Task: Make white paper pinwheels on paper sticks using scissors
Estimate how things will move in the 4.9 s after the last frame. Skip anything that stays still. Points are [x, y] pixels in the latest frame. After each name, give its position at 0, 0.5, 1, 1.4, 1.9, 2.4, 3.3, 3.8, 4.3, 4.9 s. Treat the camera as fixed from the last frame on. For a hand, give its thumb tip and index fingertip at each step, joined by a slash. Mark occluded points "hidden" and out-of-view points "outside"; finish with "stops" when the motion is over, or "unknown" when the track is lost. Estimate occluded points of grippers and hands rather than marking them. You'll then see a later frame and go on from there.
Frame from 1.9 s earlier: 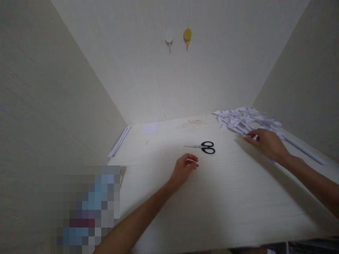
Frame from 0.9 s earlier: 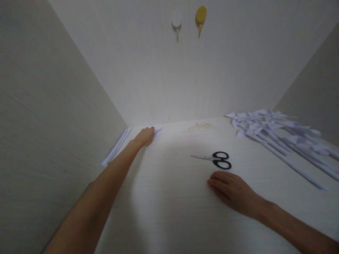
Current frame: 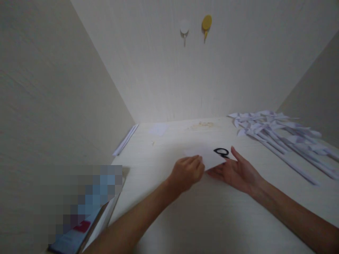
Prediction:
white paper square: [206, 157] [213, 181] [215, 194] [215, 195] [217, 194] [216, 193] [210, 172] [206, 172] [204, 170] [204, 167]
left hand: [201, 165]/[206, 166] [211, 188]/[209, 192] [212, 190]/[201, 184] [212, 188]/[208, 189] [212, 188]/[210, 191] [212, 187]/[210, 191] [201, 166]/[204, 163] [208, 202]/[207, 175] [203, 196]/[199, 171] [197, 191]/[197, 169]
right hand: [225, 150]/[208, 158] [214, 182]/[207, 186] [210, 185]/[210, 191] [211, 187]/[211, 187] [211, 187]/[212, 186] [210, 186]/[212, 187] [205, 157]/[205, 160] [204, 158]/[205, 160] [200, 163]/[199, 161] [218, 213]/[211, 183]

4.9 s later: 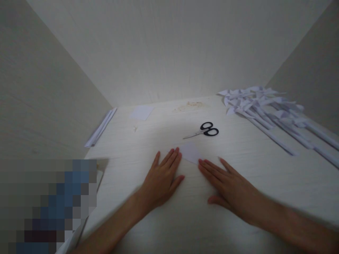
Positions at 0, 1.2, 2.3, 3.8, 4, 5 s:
white paper square: [189, 153] [192, 158] [204, 174] [201, 164] [201, 166] [199, 162]
left hand: [184, 177]/[183, 155] [184, 149]/[183, 152] [195, 171]/[198, 183] [201, 162]/[200, 160] [199, 162]/[200, 168] [195, 159]/[194, 162]
right hand: [204, 195]/[197, 167] [210, 188]/[198, 185] [196, 164]/[196, 150] [204, 151]/[217, 144] [204, 151]/[217, 143] [206, 148]/[217, 142]

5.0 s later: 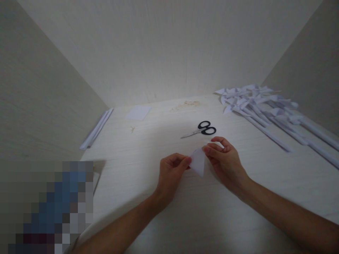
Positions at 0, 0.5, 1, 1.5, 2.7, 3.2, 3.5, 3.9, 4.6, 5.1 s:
white paper square: [198, 162] [197, 167] [202, 163] [201, 161] [192, 144] [177, 147] [175, 148] [169, 146] [169, 143] [170, 146]
black-handled scissors: [200, 131] [200, 131] [200, 131] [200, 131] [200, 131] [200, 131] [200, 131] [201, 134] [195, 153] [193, 162]
left hand: [193, 158]/[193, 161] [195, 159]/[194, 169] [196, 160]/[197, 165] [199, 162]/[200, 172] [183, 150]/[182, 159] [181, 144]/[181, 143] [179, 144]/[180, 142] [181, 145]/[180, 149] [179, 141]/[178, 144] [180, 142]/[180, 142]
right hand: [205, 147]/[214, 141] [201, 152]/[211, 143] [207, 146]/[215, 141] [205, 145]/[213, 141] [209, 144]/[214, 137] [195, 155]/[200, 149] [208, 131]/[204, 130] [212, 135]/[209, 135] [194, 161]/[198, 172] [194, 171]/[200, 183]

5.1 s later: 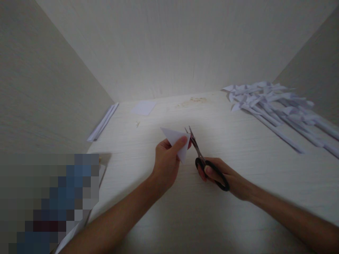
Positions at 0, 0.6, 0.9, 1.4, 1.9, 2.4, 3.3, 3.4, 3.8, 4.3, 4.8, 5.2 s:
white paper square: [177, 140] [178, 142] [176, 141] [179, 143] [191, 145] [189, 140] [172, 133] [172, 133] [174, 135] [170, 130] stops
black-handled scissors: [201, 157] [201, 158] [203, 154] [209, 130] [210, 134] [214, 138] [200, 160] [199, 160] [199, 159] [201, 157] [202, 159] [202, 161]
left hand: [187, 136]/[187, 137] [188, 138]/[189, 138] [187, 137]/[187, 135] [187, 141]/[186, 135] [186, 149]/[199, 135] [188, 140]/[188, 138] [172, 131]/[174, 131] [172, 131]/[174, 130] [174, 132]/[177, 132] [179, 129]/[180, 132] stops
right hand: [202, 167]/[207, 179] [201, 168]/[209, 180] [200, 161]/[212, 173] [215, 135]/[217, 136] [205, 141]/[205, 151] [198, 149]/[204, 154] [210, 158]/[205, 194] [209, 159]/[204, 195] [209, 157]/[203, 193] [212, 161]/[212, 188] [211, 165]/[217, 188] [208, 169]/[220, 188]

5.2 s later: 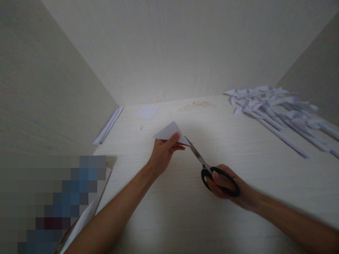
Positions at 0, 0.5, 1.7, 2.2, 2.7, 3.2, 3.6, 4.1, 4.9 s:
white paper square: [172, 133] [178, 137] [179, 138] [180, 140] [179, 139] [201, 167] [205, 154] [170, 129] [171, 130]
black-handled scissors: [205, 164] [205, 164] [208, 166] [209, 165] [208, 169] [223, 148] [226, 140] [206, 161] [205, 162]
left hand: [181, 133]/[183, 137] [186, 135]/[188, 138] [187, 138]/[190, 142] [190, 140]/[193, 145] [188, 138]/[191, 145] [198, 162]/[209, 153] [201, 152]/[207, 156] [176, 131]/[176, 133] [177, 132]/[178, 133]
right hand: [211, 173]/[224, 192] [219, 175]/[216, 198] [219, 180]/[225, 200] [220, 180]/[227, 201] [216, 184]/[223, 203] [205, 160]/[207, 167] [210, 153]/[212, 156] [217, 171]/[218, 199] [214, 170]/[215, 199]

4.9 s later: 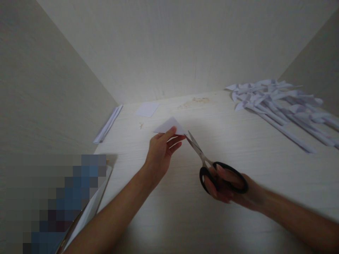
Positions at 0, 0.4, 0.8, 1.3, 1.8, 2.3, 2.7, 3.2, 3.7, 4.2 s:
black-handled scissors: [205, 159] [205, 159] [205, 159] [206, 158] [203, 159] [207, 161] [208, 163] [210, 164] [211, 166] [212, 168]
left hand: [177, 129]/[177, 130] [177, 128]/[177, 130] [177, 128]/[178, 130] [183, 130]/[184, 134] [186, 130]/[187, 132] [187, 130]/[189, 135] [188, 130]/[191, 137] [188, 129]/[190, 136] [187, 128]/[190, 135] [185, 129]/[190, 133]
right hand: [215, 167]/[216, 196] [215, 167]/[216, 196] [215, 167]/[215, 197] [217, 165]/[214, 194] [216, 170]/[210, 195] [223, 175]/[222, 198] [224, 180]/[223, 201] [221, 179]/[227, 200] [222, 181]/[231, 199] [219, 182]/[230, 199]

